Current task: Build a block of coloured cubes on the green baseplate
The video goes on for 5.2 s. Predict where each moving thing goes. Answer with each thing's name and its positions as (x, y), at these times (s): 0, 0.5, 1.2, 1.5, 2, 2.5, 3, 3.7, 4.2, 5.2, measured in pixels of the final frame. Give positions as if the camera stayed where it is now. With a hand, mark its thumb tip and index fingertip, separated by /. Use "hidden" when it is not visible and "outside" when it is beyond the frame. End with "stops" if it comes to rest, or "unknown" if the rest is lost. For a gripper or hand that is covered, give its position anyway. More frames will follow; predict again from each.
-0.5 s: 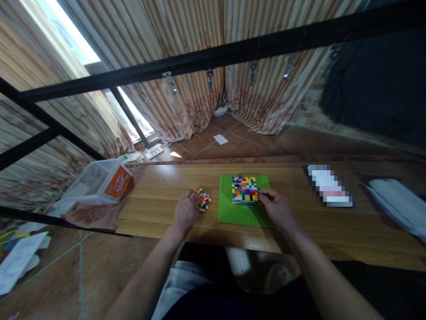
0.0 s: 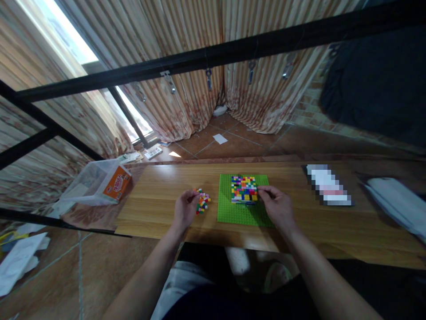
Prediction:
yellow cube: (197, 196) (232, 211) (238, 193) (233, 195) (233, 195) hidden hidden hidden hidden hidden
left hand: (201, 196)/(201, 198) (233, 207)/(233, 208) (231, 208)/(231, 198) (231, 211)/(234, 195) (230, 213)/(239, 195) (229, 211)/(238, 198) (222, 211)/(228, 194) (187, 206)/(188, 194) (191, 204)/(195, 193) (205, 200)/(208, 198)
right hand: (259, 190)/(256, 190) (233, 217)/(228, 209) (240, 198)/(236, 193) (237, 198)/(234, 193) (238, 198)/(238, 189) (239, 199)/(238, 190) (240, 202)/(241, 191) (241, 201)/(240, 192) (242, 201)/(239, 192) (238, 204)/(232, 197)

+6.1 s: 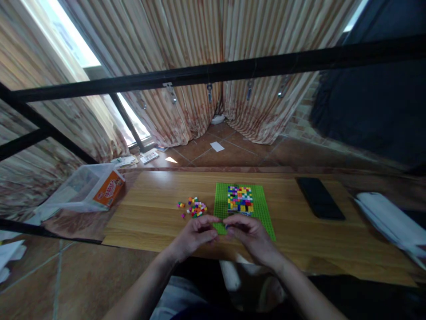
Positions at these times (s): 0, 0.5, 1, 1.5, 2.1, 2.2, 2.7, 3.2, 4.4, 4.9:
dark cube: (222, 221) (248, 203) (236, 202) (235, 203) hidden hidden hidden hidden hidden hidden
red cube: hidden hidden hidden hidden hidden hidden hidden (202, 204) (219, 228) (235, 209)
left hand: (217, 232)/(220, 223) (194, 211)/(194, 210) (189, 211)/(193, 211) (190, 212)/(195, 207) (187, 214)/(192, 206) (183, 212)/(190, 204) (189, 203)/(192, 201) (203, 207)/(205, 205) (222, 229)/(221, 228) (208, 207)/(213, 206)
right hand: (227, 229)/(224, 225) (249, 205)/(244, 199) (241, 206)/(234, 202) (236, 205)/(233, 205) (237, 211)/(233, 207) (237, 211)/(233, 207) (243, 209)/(238, 200) (241, 211)/(233, 204) (222, 230)/(217, 230) (238, 210)/(235, 208)

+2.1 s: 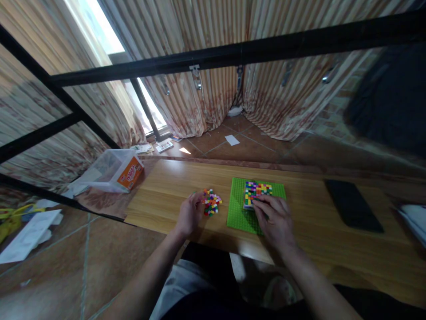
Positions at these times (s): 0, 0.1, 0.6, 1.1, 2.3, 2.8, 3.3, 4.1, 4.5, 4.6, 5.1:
red cube: hidden hidden hidden (219, 196) (235, 221) (253, 205) (252, 202) hidden hidden hidden hidden
left hand: (202, 204)/(208, 197) (199, 201)/(205, 194) (204, 194)/(207, 192) (220, 199)/(221, 197) (239, 223)/(237, 222) (224, 200)/(228, 199) (222, 199)/(228, 196) (213, 202)/(217, 199) (213, 201)/(221, 200) (213, 200)/(219, 201) (215, 198)/(220, 195)
right hand: (256, 207)/(251, 203) (256, 207)/(251, 203) (262, 206)/(258, 196) (261, 207)/(253, 200) (239, 224)/(234, 224) (257, 206)/(253, 204) (254, 205)/(252, 204) (256, 209)/(251, 203) (260, 208)/(253, 203) stops

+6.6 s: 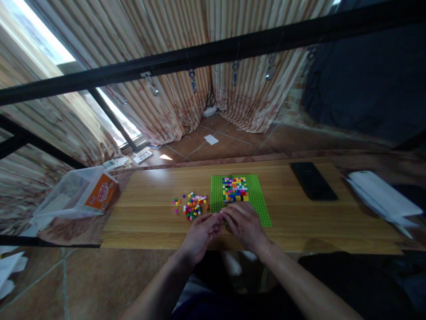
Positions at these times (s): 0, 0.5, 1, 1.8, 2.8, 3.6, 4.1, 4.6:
small coloured cube: (221, 215) (233, 198) (231, 199) hidden hidden hidden hidden hidden
green cube: hidden hidden hidden hidden (215, 210) (219, 213) (226, 204) (236, 196)
left hand: (221, 215)/(223, 219) (216, 219)/(216, 223) (217, 220)/(216, 225) (209, 214)/(212, 215) (220, 214)/(217, 214) (219, 217)/(220, 214) (214, 216)/(215, 214) (176, 202)/(172, 196)
right hand: (225, 214)/(222, 214) (234, 200)/(233, 200) (234, 201)/(232, 201) (236, 203)/(232, 199) (219, 219)/(214, 218) (223, 217)/(221, 222) (231, 210)/(223, 208) (236, 197)/(233, 200)

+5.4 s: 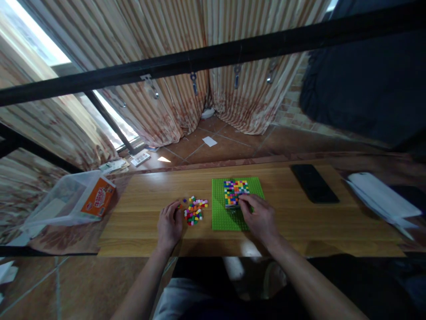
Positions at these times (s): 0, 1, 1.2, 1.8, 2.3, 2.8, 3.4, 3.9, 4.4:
yellow cube: hidden hidden (182, 205) (218, 223) (234, 215) (239, 202) (239, 204) (240, 204) hidden
left hand: (180, 211)/(181, 205) (180, 211)/(183, 204) (180, 211)/(185, 203) (221, 227)/(217, 217) (221, 222)/(218, 217) unknown
right hand: (241, 201)/(236, 201) (243, 207)/(236, 198) (246, 206)/(239, 198) (224, 232)/(216, 226) (235, 219)/(232, 217) (240, 204)/(238, 202) (240, 206)/(239, 204) (241, 206)/(239, 202) (242, 209)/(235, 204)

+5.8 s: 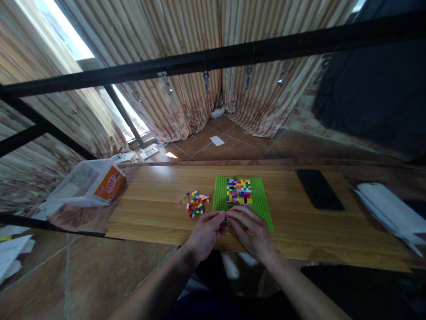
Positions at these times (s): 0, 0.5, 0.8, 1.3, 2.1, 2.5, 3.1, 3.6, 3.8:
pink cube: (227, 215) (240, 198) (241, 197) (240, 197) hidden hidden hidden hidden hidden
magenta cube: (180, 203) (180, 203) (180, 203) (180, 203) (180, 203) (180, 203) (181, 203) (221, 213) (226, 213)
left hand: (227, 213)/(228, 221) (230, 217)/(237, 201) (229, 215)/(237, 200) (230, 213)/(238, 200) (215, 219)/(220, 201) (184, 215)/(186, 209) (181, 205)/(184, 205) (222, 216)/(221, 216) (225, 217)/(225, 216)
right hand: (229, 220)/(224, 216) (243, 201)/(240, 198) (243, 200)/(240, 197) (244, 201)/(241, 199) (249, 202)/(245, 195) (245, 203)/(241, 199) (245, 202)/(241, 199) (225, 216)/(221, 214) (228, 214)/(224, 214)

